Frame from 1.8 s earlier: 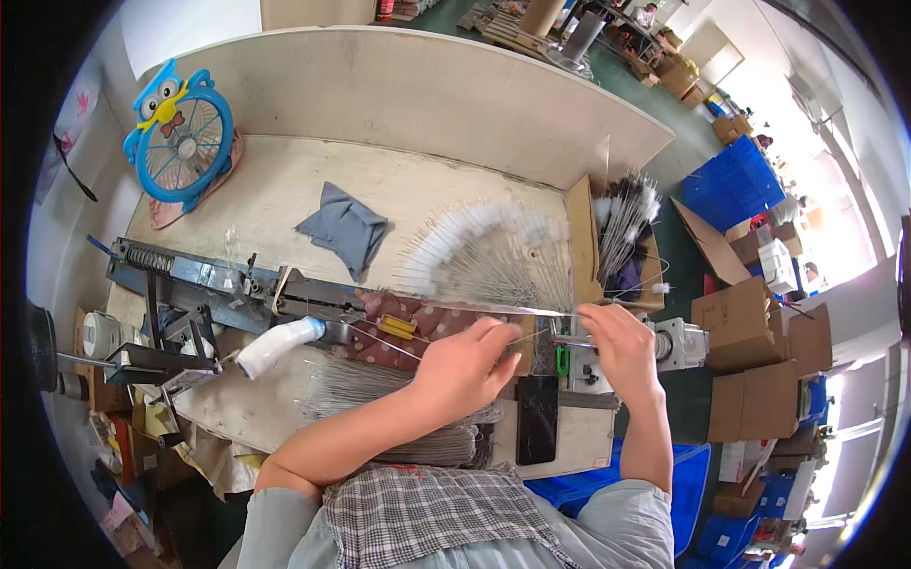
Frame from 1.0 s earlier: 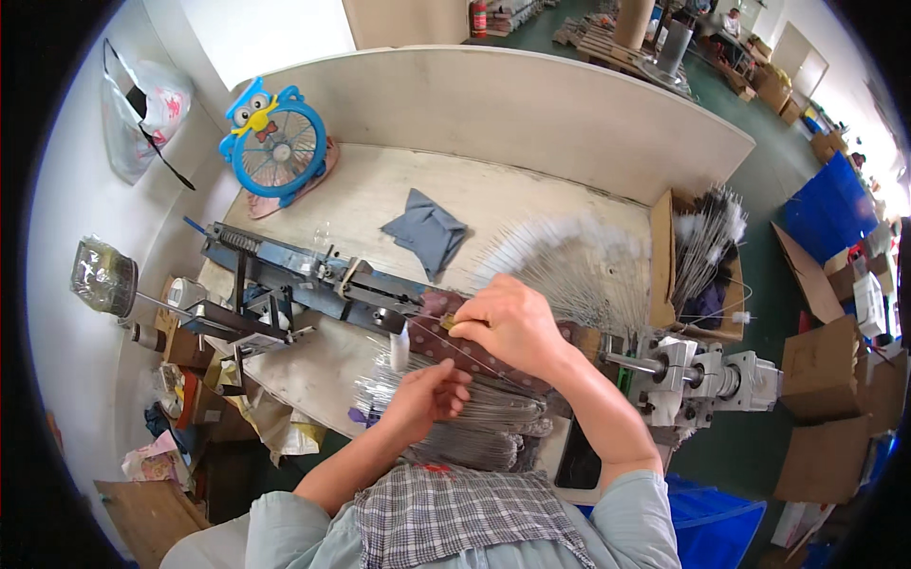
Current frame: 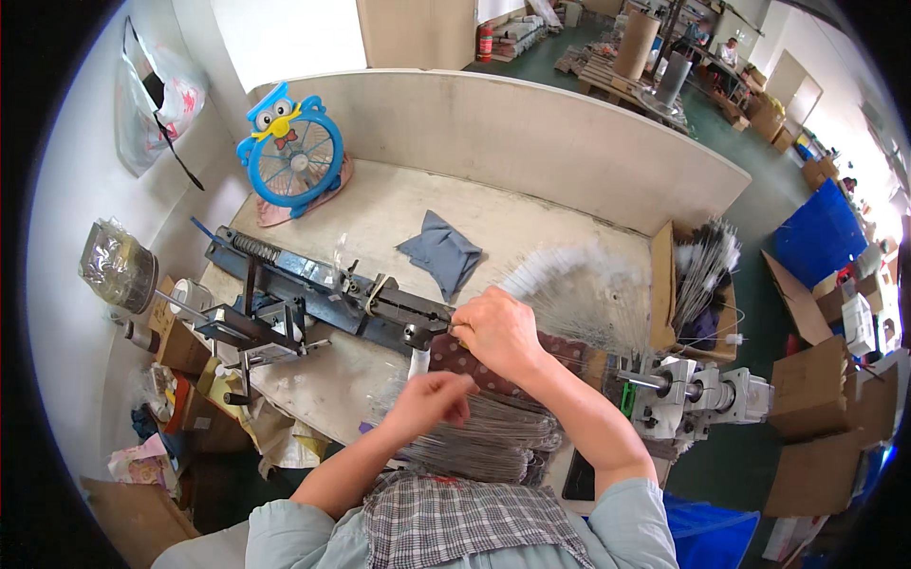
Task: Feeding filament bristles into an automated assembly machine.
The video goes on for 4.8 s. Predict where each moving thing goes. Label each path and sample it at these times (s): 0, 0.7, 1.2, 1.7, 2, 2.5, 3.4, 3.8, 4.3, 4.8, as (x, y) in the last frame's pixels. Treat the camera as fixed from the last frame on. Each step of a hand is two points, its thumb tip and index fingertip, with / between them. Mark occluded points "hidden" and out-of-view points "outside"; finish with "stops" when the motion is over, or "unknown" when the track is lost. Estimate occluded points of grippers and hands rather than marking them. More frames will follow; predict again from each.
white-wrapped clamp lever: (419, 364) (455, 372) (442, 356) (438, 367) (438, 367) (438, 367) hidden hidden hidden hidden
small yellow comb tool: hidden hidden hidden (469, 373) (500, 374) (540, 350) (480, 329) stops
metal brush stem wire: (541, 350) (546, 350) (523, 346) (523, 346) (523, 346) (523, 346) hidden hidden hidden hidden
tuft of white bristles: hidden hidden hidden (305, 351) (346, 351) (525, 349) (468, 328) stops
left hand: (467, 379)/(473, 400) (456, 362)/(448, 373) (456, 373)/(446, 369) (301, 352)/(311, 356) (348, 358)/(357, 363) (520, 357)/(530, 362) (463, 336)/(480, 347) (465, 336)/(480, 346) (461, 337)/(474, 348) (439, 330)/(471, 329)
right hand: (457, 331)/(460, 329) (466, 333)/(470, 328) (483, 356)/(484, 344) (484, 377)/(480, 362) (517, 375)/(513, 357) (550, 353)/(548, 340) (489, 325)/(487, 322) (491, 329)/(490, 320) (489, 331)/(485, 325) (481, 339)/(489, 317)

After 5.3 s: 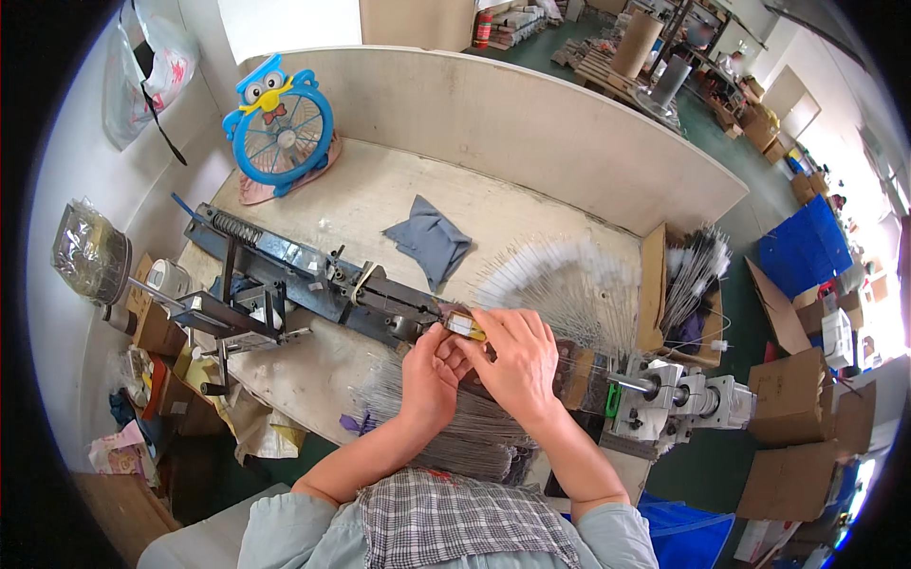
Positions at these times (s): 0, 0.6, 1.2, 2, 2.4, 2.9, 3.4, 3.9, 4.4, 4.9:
tuft of white bristles: (460, 324) (460, 324) (461, 328) (460, 329) (459, 330) (458, 329) (463, 329) (464, 329) (481, 335) (481, 335)
left hand: (428, 325)/(459, 324) (461, 331)/(464, 329) (427, 323)/(459, 323) (460, 333)/(463, 324) (446, 329)/(456, 324) (455, 331)/(458, 323) (450, 331)/(455, 322) (435, 322)/(456, 320) (407, 324)/(457, 324) (294, 352)/(306, 344)
right hand: (469, 343)/(481, 314) (516, 349)/(518, 342) (471, 341)/(482, 315) (486, 346)/(483, 327) (473, 344)/(468, 321) (477, 344)/(479, 322) (475, 341)/(475, 322) (476, 344)/(483, 323) (505, 358)/(505, 347) (526, 432)/(530, 422)

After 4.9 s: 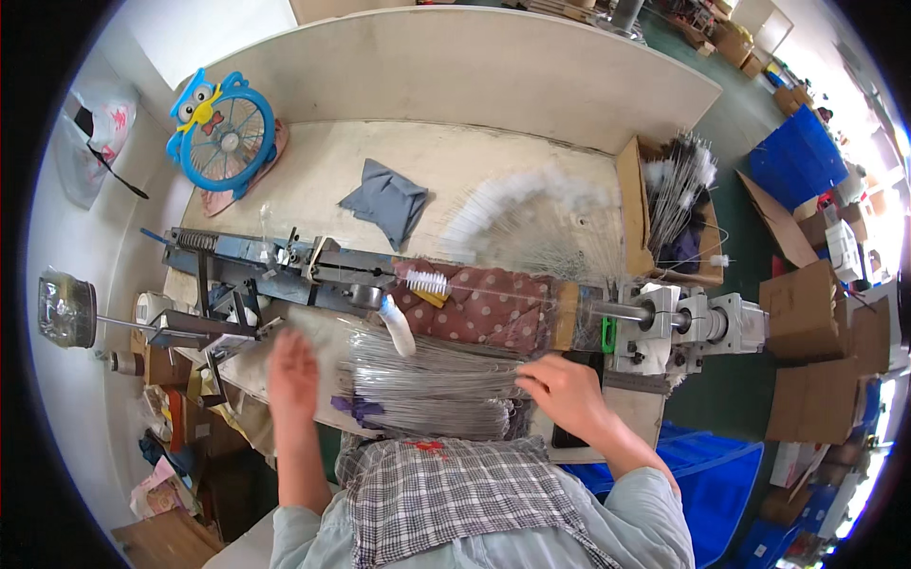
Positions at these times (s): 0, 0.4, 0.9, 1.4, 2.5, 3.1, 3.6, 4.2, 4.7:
white-wrapped clamp lever: (397, 326) (397, 326) (394, 321) (305, 315) hidden (411, 329) (400, 326) stops
small yellow comb tool: (428, 294) (428, 294) (428, 294) (428, 294) (428, 294) (428, 294) (441, 314) (454, 335) (495, 301)
metal brush stem wire: hidden (456, 390) (478, 370) (539, 356) (508, 294) (499, 290) (487, 290) stops
tuft of white bristles: hidden hidden hidden hidden hidden hidden hidden (290, 328) (482, 286)
left hand: (275, 345)/(287, 334) (196, 384)/(211, 381) (416, 323)/(421, 313) (352, 345)/(390, 362) (371, 312)/(394, 332) (410, 313)/(413, 326) (369, 323)/(368, 322) (296, 335)/(305, 337) (473, 299)/(483, 302)
right hand: (519, 383)/(521, 371) (515, 404)/(525, 395) (557, 389)/(553, 377) (651, 336)/(642, 317) (412, 286)/(416, 281) (427, 288)/(424, 281) (437, 310)/(433, 294) (478, 328)/(473, 315) (508, 305)/(505, 290)

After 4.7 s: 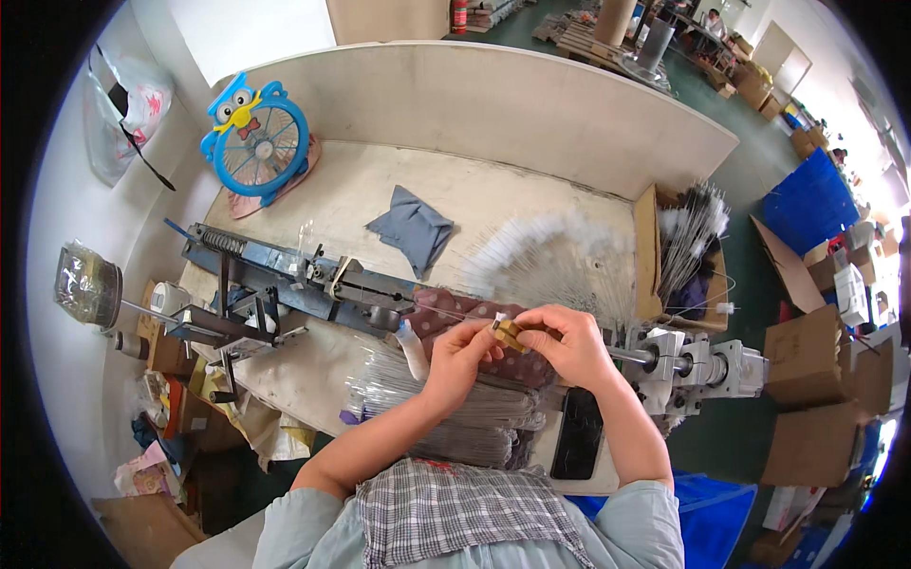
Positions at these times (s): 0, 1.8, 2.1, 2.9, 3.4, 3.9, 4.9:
small yellow comb tool: (511, 334) (442, 307) (442, 310) (441, 319) stops
black cutter crank handle: (223, 397) (223, 397) (223, 397) (223, 397) (223, 397) (223, 378) hidden
metal brush stem wire: (498, 326) hidden hidden (508, 337) (520, 325) stops
metal brush stem wire: hidden hidden hidden hidden hidden (473, 423) (571, 409)
tuft of white bristles: (498, 320) (436, 316) (439, 312) (452, 314) stops
left hand: (488, 331)/(498, 334) (438, 318)/(443, 308) (434, 316)/(444, 309) (391, 316)/(440, 312) (345, 348)/(361, 338) (212, 374)/(224, 372) (452, 383)/(469, 399)
right hand: (522, 339)/(520, 325) (464, 329)/(462, 311) (458, 324)/(459, 300) (486, 338)/(490, 327) (532, 382)/(533, 372) (540, 444)/(545, 435) (666, 402)/(662, 392)

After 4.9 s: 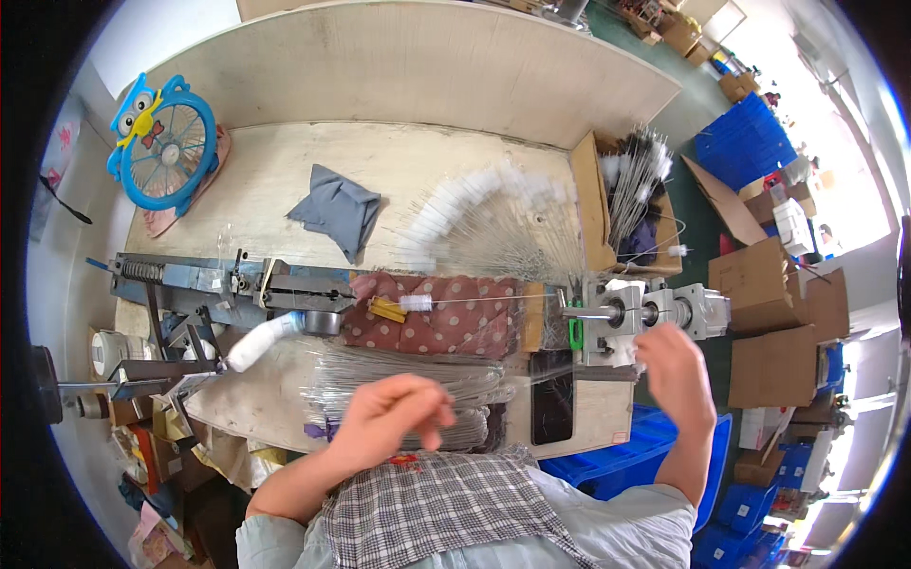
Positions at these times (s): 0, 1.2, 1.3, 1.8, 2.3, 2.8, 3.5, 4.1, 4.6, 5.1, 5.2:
white-wrapped clamp lever: (262, 340) (260, 345) (276, 346) (373, 355) (362, 352) stops
small yellow comb tool: (387, 310) (387, 310) (387, 310) (387, 310) (394, 325) (422, 346) (475, 323) (402, 299) (396, 302) (389, 295) (389, 295)
metal brush stem wire: (541, 376) (473, 306) (471, 305) (454, 304) (453, 302) (453, 302) (453, 302) hidden hidden hidden hidden
tuft of white bristles: hidden hidden hidden hidden hidden (233, 355) (459, 299) (385, 297) (380, 300) (386, 299) (376, 301)
left hand: (415, 380)/(437, 392) (284, 332)/(314, 351) (292, 324)/(329, 343) (381, 334)/(383, 329) (287, 342)/(289, 339) (236, 361)/(243, 360) (449, 311)/(457, 309) (384, 305)/(402, 310) (366, 305)/(385, 297) (385, 307)/(384, 300) (380, 307)/(381, 300)
right hand: (640, 357)/(635, 348) (376, 302)/(375, 299) (378, 300)/(376, 299) (424, 316)/(417, 302) (401, 332)/(401, 321) (437, 342)/(430, 328) (490, 321)/(487, 302) (409, 294)/(410, 283) (396, 312)/(393, 285) (415, 313)/(407, 294) (409, 316)/(400, 295)

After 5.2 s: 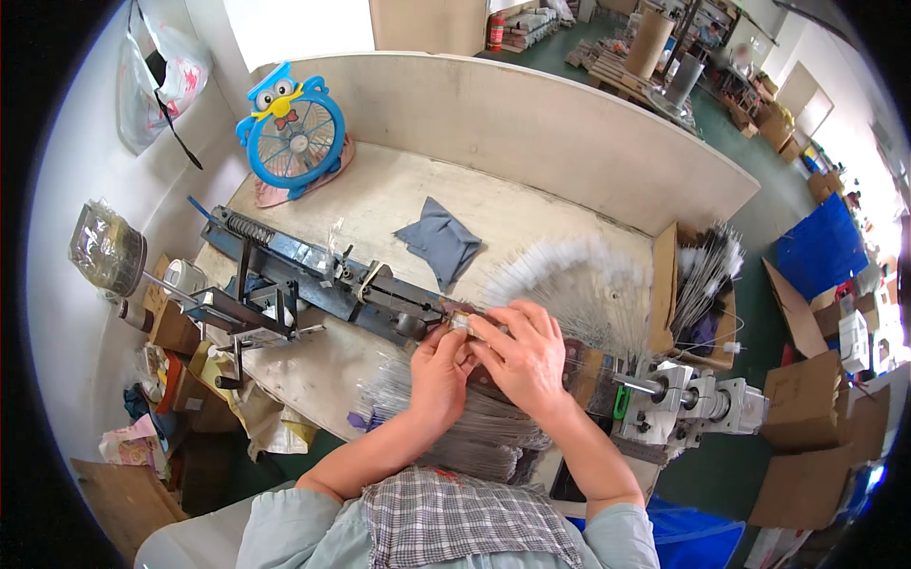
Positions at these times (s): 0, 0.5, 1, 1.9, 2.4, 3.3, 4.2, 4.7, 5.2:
white-wrapped clamp lever: (439, 357) (439, 357) (439, 357) (439, 357) (439, 357) (439, 357) (439, 357) (387, 340) (353, 328)
metal brush stem wire: hidden hidden hidden (536, 348) (533, 345) (543, 360) (747, 276) hidden hidden
metal brush stem wire: hidden hidden hidden hidden hidden hidden (595, 367) (593, 367) (537, 349)
tuft of white bristles: (461, 323) (465, 324) (470, 325) (477, 328) (477, 328) (477, 328) (740, 180) hidden hidden
left hand: (460, 331)/(462, 325) (464, 331)/(471, 324) (466, 332)/(468, 324) (426, 318)/(463, 323) (439, 333)/(460, 327) (258, 361)/(271, 355) (526, 389)/(529, 397) (551, 342)/(556, 329) (373, 328)/(400, 350)
right hand: (483, 344)/(482, 324) (486, 344)/(482, 322) (489, 346)/(492, 327) (502, 346)/(508, 327) (529, 361)/(529, 348) (561, 436)/(557, 425) (699, 402)/(699, 385) (594, 369)/(596, 363) (453, 322)/(455, 318)

